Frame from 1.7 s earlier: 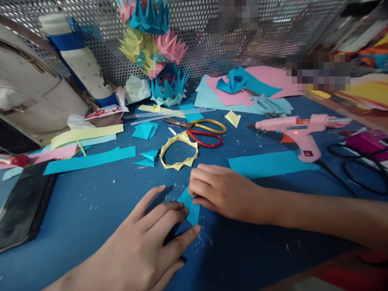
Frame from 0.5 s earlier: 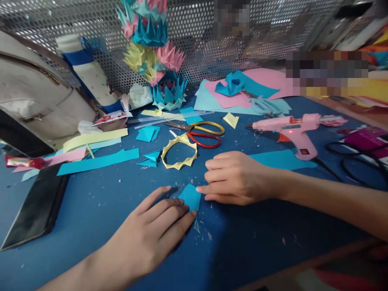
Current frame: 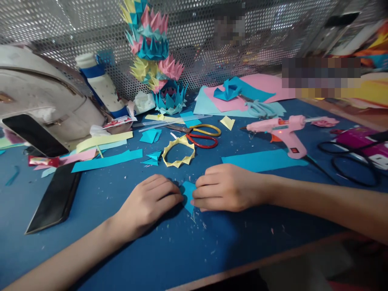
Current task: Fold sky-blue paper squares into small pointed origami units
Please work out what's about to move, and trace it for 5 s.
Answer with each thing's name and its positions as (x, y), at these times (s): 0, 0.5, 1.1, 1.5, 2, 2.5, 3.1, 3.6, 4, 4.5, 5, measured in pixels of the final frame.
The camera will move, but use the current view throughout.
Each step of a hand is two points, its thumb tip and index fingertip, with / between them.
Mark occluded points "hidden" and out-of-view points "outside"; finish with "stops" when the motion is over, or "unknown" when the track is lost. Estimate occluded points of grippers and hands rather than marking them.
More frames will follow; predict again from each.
left hand: (177, 200)/(186, 200) (190, 189)/(191, 191) (165, 245)/(180, 214) (161, 248)/(181, 215) (164, 246)/(182, 215) (165, 249)/(183, 213) (165, 252)/(185, 218) (166, 252)/(183, 219) (166, 254)/(187, 216) (167, 256)/(193, 214) (169, 259)/(192, 213)

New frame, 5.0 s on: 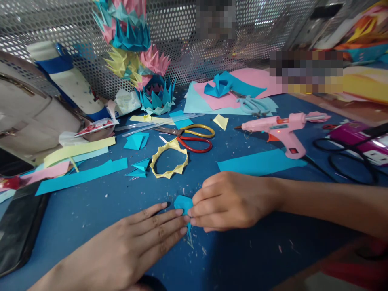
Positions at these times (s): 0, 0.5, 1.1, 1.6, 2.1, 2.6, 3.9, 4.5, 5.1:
sky-blue folded paper unit: (184, 207) (185, 208) (185, 210) (184, 207) (184, 213) (184, 217) (184, 216) (184, 213) (184, 208)
left hand: outside/(188, 236) outside/(188, 233) (177, 284)/(192, 236) (179, 274)/(191, 239) (179, 274)/(192, 238) outside/(186, 225) outside/(184, 220) outside/(187, 224) outside/(189, 232)
right hand: (203, 230)/(193, 223) (204, 230)/(193, 222) (203, 234)/(192, 224) (188, 205)/(189, 198) (185, 204)/(188, 205) (188, 203)/(188, 205) (189, 212)/(184, 206) (199, 214)/(196, 205) (198, 207)/(194, 199)

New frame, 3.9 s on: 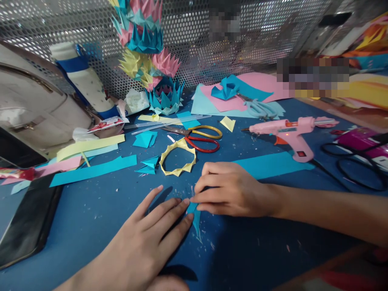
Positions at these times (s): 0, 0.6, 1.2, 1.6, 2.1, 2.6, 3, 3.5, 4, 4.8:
left hand: outside/(193, 217) outside/(196, 220) outside/(199, 228) (186, 280)/(198, 225) (186, 276)/(197, 222) (191, 274)/(201, 225) (194, 277)/(205, 222) (195, 279)/(202, 222) (191, 288)/(202, 230) (189, 230)/(197, 214)
right hand: (199, 209)/(194, 204) (210, 211)/(205, 203) (208, 204)/(203, 198) (196, 212)/(195, 199) (197, 213)/(194, 200) (204, 214)/(206, 212) (197, 211)/(204, 204) (195, 205)/(203, 200) (201, 208)/(205, 206) (210, 216)/(207, 208)

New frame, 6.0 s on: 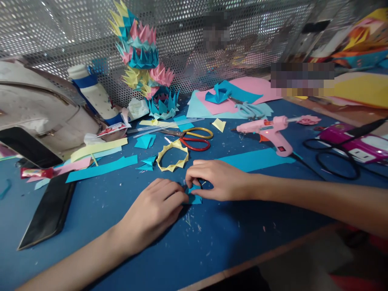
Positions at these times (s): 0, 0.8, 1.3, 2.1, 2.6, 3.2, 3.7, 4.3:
sky-blue folded paper unit: (194, 195) (188, 205) (191, 205) stops
left hand: (184, 201)/(189, 204) (172, 212)/(188, 208) (164, 214)/(184, 200) (170, 217)/(186, 204) (173, 220)/(184, 204) (173, 222)/(186, 205) stops
right hand: (194, 191)/(192, 189) (197, 212)/(194, 209) (195, 213)/(191, 202) (196, 189)/(197, 189) (195, 188)/(201, 194) (195, 198)/(197, 196) (204, 200)/(216, 200) (195, 200)/(183, 192)

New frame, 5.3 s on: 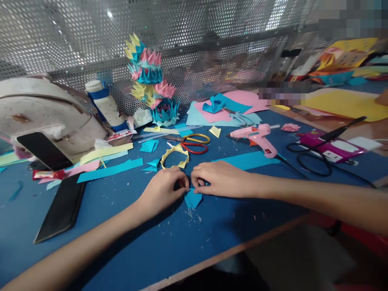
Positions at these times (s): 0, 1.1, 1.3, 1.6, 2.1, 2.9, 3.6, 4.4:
sky-blue folded paper unit: (193, 198) (195, 196) (195, 197) (194, 194) (197, 191) stops
left hand: (186, 187)/(186, 188) (187, 196)/(185, 196) (188, 194)/(186, 198) (190, 192)/(188, 197) (190, 194)/(191, 198) (189, 216)/(198, 197) (191, 220)/(200, 200) (197, 193)/(192, 186)
right hand: (197, 190)/(199, 189) (202, 197)/(198, 190) (201, 203)/(198, 195) (195, 202)/(199, 196) (198, 193)/(199, 190) (203, 189)/(201, 191) (206, 191)/(196, 190) (210, 207)/(204, 206)

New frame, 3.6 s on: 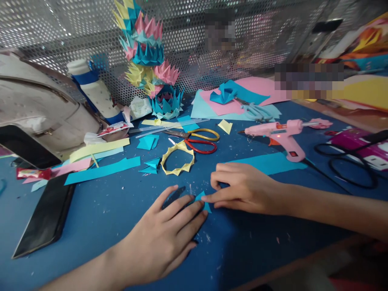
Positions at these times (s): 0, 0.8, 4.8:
sky-blue folded paper unit: (203, 201) (203, 201) (144, 145)
left hand: (197, 242)/(208, 215) (204, 204)/(198, 195) unknown
right hand: (216, 205)/(203, 200) (223, 230)/(213, 223) (140, 135)/(144, 137)

